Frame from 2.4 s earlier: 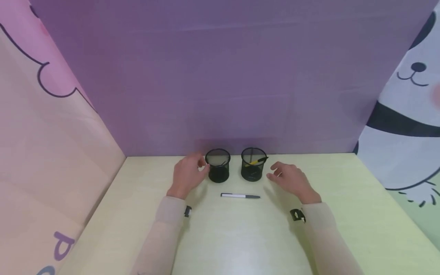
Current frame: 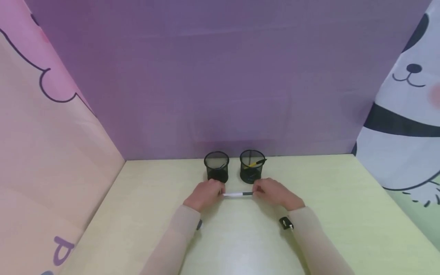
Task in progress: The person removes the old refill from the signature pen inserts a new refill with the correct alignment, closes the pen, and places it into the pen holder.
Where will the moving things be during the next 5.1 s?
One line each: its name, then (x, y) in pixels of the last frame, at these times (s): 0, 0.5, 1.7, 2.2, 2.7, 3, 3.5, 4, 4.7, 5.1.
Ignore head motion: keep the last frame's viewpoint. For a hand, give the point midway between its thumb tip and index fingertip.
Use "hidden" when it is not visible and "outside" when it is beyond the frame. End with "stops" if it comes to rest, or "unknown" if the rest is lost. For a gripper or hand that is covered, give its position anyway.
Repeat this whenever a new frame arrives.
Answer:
white pen barrel: (231, 195) (232, 186) (230, 184) stops
black pen grip section: (250, 194) (251, 183) stops
left hand: (225, 194) (227, 187) (224, 185) stops
right hand: (255, 193) (256, 183) (255, 185) stops

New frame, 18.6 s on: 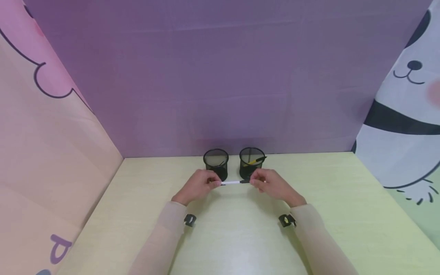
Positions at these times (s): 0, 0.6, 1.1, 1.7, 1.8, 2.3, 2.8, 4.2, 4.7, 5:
white pen barrel: (228, 183) (227, 181) (226, 181) (225, 181) (225, 181) (223, 180) (222, 179) (218, 181) (220, 189) (219, 195)
black pen grip section: (247, 181) (247, 181) (247, 180) (248, 180) (249, 179) (250, 179) (252, 178) stops
left hand: (221, 184) (220, 183) (220, 183) (219, 182) (219, 182) (217, 182) (216, 180) (212, 182) (215, 188) (215, 193)
right hand: (252, 182) (252, 181) (252, 181) (254, 180) (254, 180) (255, 180) (257, 178) stops

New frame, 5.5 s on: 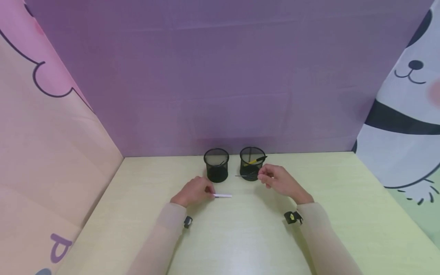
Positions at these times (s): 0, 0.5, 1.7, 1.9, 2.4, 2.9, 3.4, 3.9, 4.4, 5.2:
thin pen refill: (245, 176) (245, 176) (243, 177) (242, 177) (241, 179) (240, 179) (239, 179) (239, 181) (236, 180) (233, 179)
left hand: (216, 196) (216, 196) (224, 180) (226, 181) (227, 181) (228, 181) (229, 182) (229, 182) (226, 182) (222, 180)

